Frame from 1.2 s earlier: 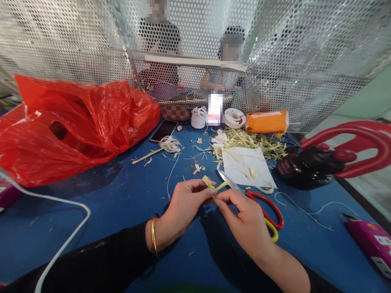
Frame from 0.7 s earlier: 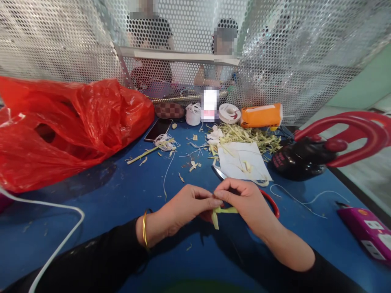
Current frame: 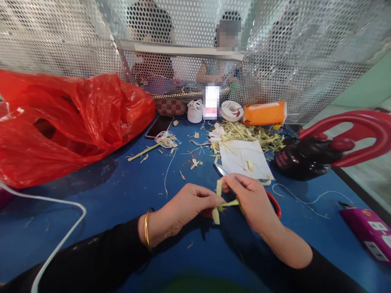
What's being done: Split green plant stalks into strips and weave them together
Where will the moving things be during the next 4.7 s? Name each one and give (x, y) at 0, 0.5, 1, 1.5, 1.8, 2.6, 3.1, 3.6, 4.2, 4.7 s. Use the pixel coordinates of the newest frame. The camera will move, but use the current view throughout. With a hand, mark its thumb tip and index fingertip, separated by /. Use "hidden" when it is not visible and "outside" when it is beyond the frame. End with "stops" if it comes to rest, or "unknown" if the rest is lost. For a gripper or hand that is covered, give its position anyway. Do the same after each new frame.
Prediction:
woven green strip piece: (219, 205) (213, 195) (212, 199) (210, 178) (213, 180) (209, 179) (212, 184) (211, 185) (219, 203) (216, 195)
left hand: (228, 200)/(225, 209) (224, 192)/(217, 199) (223, 198)/(224, 206) (217, 181)/(219, 180) (220, 185)/(222, 185) (216, 183)/(215, 178) (217, 186)/(216, 185) (214, 183)/(214, 185) (222, 201)/(220, 211) (221, 189)/(219, 200)
right hand: (223, 178)/(219, 185) (218, 184)/(221, 191) (221, 184)/(223, 192) (230, 180)/(228, 189) (209, 194)/(209, 207) (221, 187)/(223, 184) (222, 192)/(221, 201) (220, 193)/(219, 202) (218, 187)/(220, 196) (230, 174)/(222, 178)

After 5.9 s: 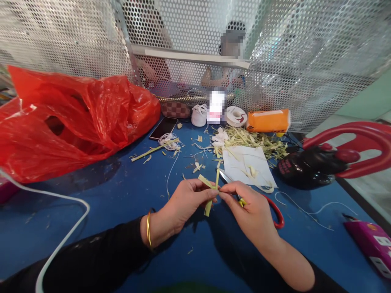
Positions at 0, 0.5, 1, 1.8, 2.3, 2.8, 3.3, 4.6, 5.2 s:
left hand: (222, 190)/(219, 192) (222, 192)/(220, 193) (220, 188)/(217, 190) (221, 197)/(217, 200) (219, 184)/(215, 191) (223, 192)/(214, 193) (218, 193)/(211, 194) (222, 195)/(225, 189) (220, 195)/(218, 191)
right hand: (221, 192)/(220, 194) (226, 193)/(225, 200) (219, 193)/(218, 199) (218, 187)/(221, 194) (219, 187)/(214, 193) (214, 199)/(212, 204) (217, 194)/(217, 202) (218, 194)/(219, 197) (218, 195)/(222, 200)

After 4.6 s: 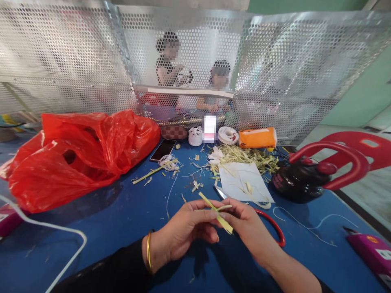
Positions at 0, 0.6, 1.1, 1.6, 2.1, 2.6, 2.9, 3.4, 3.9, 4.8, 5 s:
woven green strip piece: (218, 212) (215, 215) (214, 211) (215, 213) (215, 207) (217, 224) (216, 227) (221, 234) (213, 209) stops
left hand: (219, 214)/(223, 208) (217, 214)/(216, 210) (215, 209)/(215, 211) (218, 213)/(219, 213) (210, 199)/(220, 204) (224, 223)/(221, 225) (224, 226)/(221, 231) (223, 237)/(225, 243) (212, 202)/(221, 206) (214, 202)/(218, 202) (212, 200)/(219, 207)
right hand: (216, 213)/(218, 216) (216, 214)/(220, 220) (215, 215)/(215, 215) (214, 213)/(215, 222) (220, 207)/(213, 202) (223, 211)/(221, 220) (223, 213)/(222, 222) (218, 216)/(222, 226) (228, 210)/(230, 220) (223, 209)/(229, 230) (223, 203)/(223, 200)

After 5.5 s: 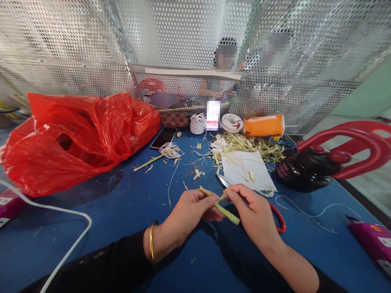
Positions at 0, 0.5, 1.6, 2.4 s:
woven green strip piece: (218, 204) (218, 197) (207, 190) (203, 190)
left hand: (219, 195)/(221, 201) (220, 198)/(226, 200) (206, 197)/(223, 184) (110, 147)/(104, 146)
right hand: (229, 192)/(225, 197) (220, 210)/(212, 214) (222, 213)/(214, 213) (205, 219)/(202, 226)

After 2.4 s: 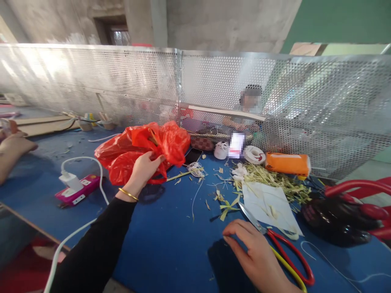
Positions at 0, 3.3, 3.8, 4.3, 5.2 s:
red plastic bag: (144, 151) (153, 151) (161, 155) (142, 160) (149, 156)
green plant stalk: hidden (155, 163) hidden hidden (229, 200)
right hand: (229, 235)/(226, 240) (205, 149)/(204, 146) (211, 151)/(209, 149) (188, 197)/(185, 188) (204, 172)/(200, 166)

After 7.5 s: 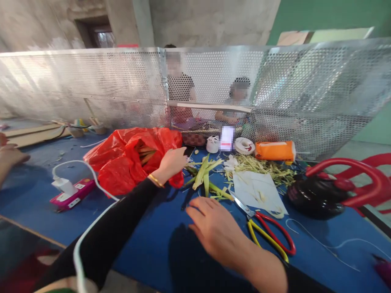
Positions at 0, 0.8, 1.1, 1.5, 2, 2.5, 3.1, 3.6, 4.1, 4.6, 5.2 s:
pale green plant stalk: (206, 177) (206, 177) (217, 164) (216, 164) (209, 166) stops
brownish green plant stalk: (200, 174) (200, 174) (205, 176) (193, 179) stops
long pale husk strip: hidden hidden hidden hidden (199, 157) (232, 196) (226, 195) (229, 203) (223, 197) (216, 194) (201, 186)
red and yellow handled scissors: (258, 220) (258, 220) (258, 220) (258, 220) (258, 220) (258, 220) (258, 220) (258, 220) (258, 220) (258, 220) (257, 208)
left hand: (187, 154)/(188, 148) (226, 205)/(219, 177) (192, 182)/(202, 178) (205, 168)/(202, 168) (189, 153)/(188, 157) (221, 186)/(221, 190) (234, 197)/(233, 206) (230, 191)/(230, 200) (242, 210)/(237, 213) (232, 198)/(230, 208) (220, 185)/(219, 191)
right hand: (193, 221)/(187, 215) (247, 219)/(239, 217) (245, 221)/(238, 219) (244, 220)/(238, 220) (252, 213)/(246, 210) (240, 207)/(236, 214) (237, 211)/(231, 222) (237, 215)/(234, 222) (236, 212)/(239, 225) (250, 214)/(248, 218) (272, 228)/(257, 202)

